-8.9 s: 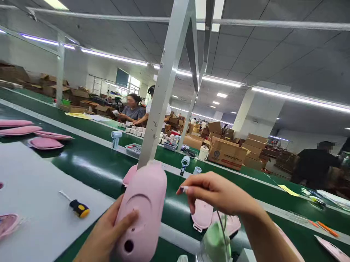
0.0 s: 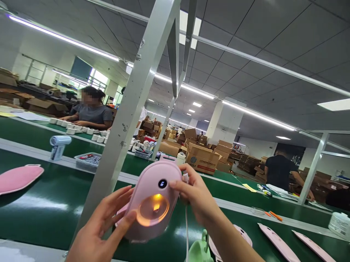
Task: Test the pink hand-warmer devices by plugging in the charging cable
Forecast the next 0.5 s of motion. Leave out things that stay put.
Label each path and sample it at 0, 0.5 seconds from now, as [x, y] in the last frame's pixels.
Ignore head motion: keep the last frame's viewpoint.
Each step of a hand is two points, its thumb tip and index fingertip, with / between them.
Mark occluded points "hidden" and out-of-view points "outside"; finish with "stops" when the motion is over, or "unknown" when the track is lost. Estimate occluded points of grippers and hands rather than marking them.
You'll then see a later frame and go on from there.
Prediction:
pink hand warmer: [153, 202] [183, 206]
pink hand warmer: [122, 212] [133, 209]
white charging cable: [186, 218] [195, 230]
left hand: [132, 205]/[128, 191] [142, 221]/[136, 214]
right hand: [169, 183]/[175, 176] [190, 185]/[189, 187]

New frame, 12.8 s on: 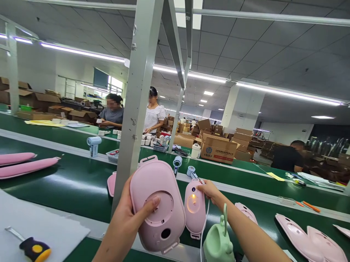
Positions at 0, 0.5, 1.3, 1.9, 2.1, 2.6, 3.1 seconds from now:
pink hand warmer: [195, 208] [195, 210] [193, 222] stops
pink hand warmer: [157, 205] [157, 204] [130, 195] [132, 188] [133, 195] [142, 174] [144, 174]
white charging cable: [205, 222] [204, 221] [202, 217] [205, 213] [208, 209] [177, 223] [182, 223]
left hand: [159, 189]/[141, 171] [157, 186]/[139, 171] [111, 186]/[112, 176] [121, 184]/[95, 169] [114, 201]/[116, 173] [120, 193]/[126, 177] [123, 194]/[121, 176]

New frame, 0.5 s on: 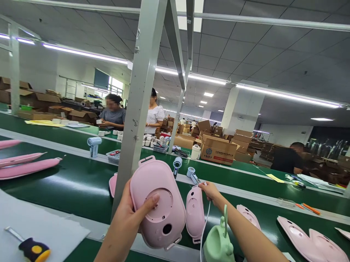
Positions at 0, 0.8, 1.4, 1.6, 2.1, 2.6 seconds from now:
pink hand warmer: [195, 211] [195, 221] stops
pink hand warmer: [158, 205] [131, 195] [134, 188] [135, 195] [143, 175] [145, 174]
white charging cable: [205, 222] [203, 217] [206, 214] [209, 209] [178, 223] [183, 223]
left hand: [158, 186]/[140, 172] [113, 186]/[114, 176] [123, 184]/[97, 169] [116, 201]/[117, 174] [121, 193]/[127, 178] [124, 194]/[122, 177]

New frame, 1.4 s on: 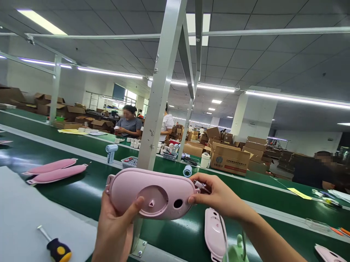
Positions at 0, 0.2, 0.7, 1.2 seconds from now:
pink hand warmer: [151, 194] [153, 202] [158, 182] [160, 181]
white charging cable: [223, 227] [227, 222] [196, 234] [201, 234]
left hand: [142, 190]/[119, 175] [138, 206]/[136, 180] [139, 199]/[144, 184] [142, 200]/[140, 183]
right hand: [186, 204]/[185, 190] [192, 191]/[193, 185] [174, 204]/[165, 206] [177, 197]/[167, 209]

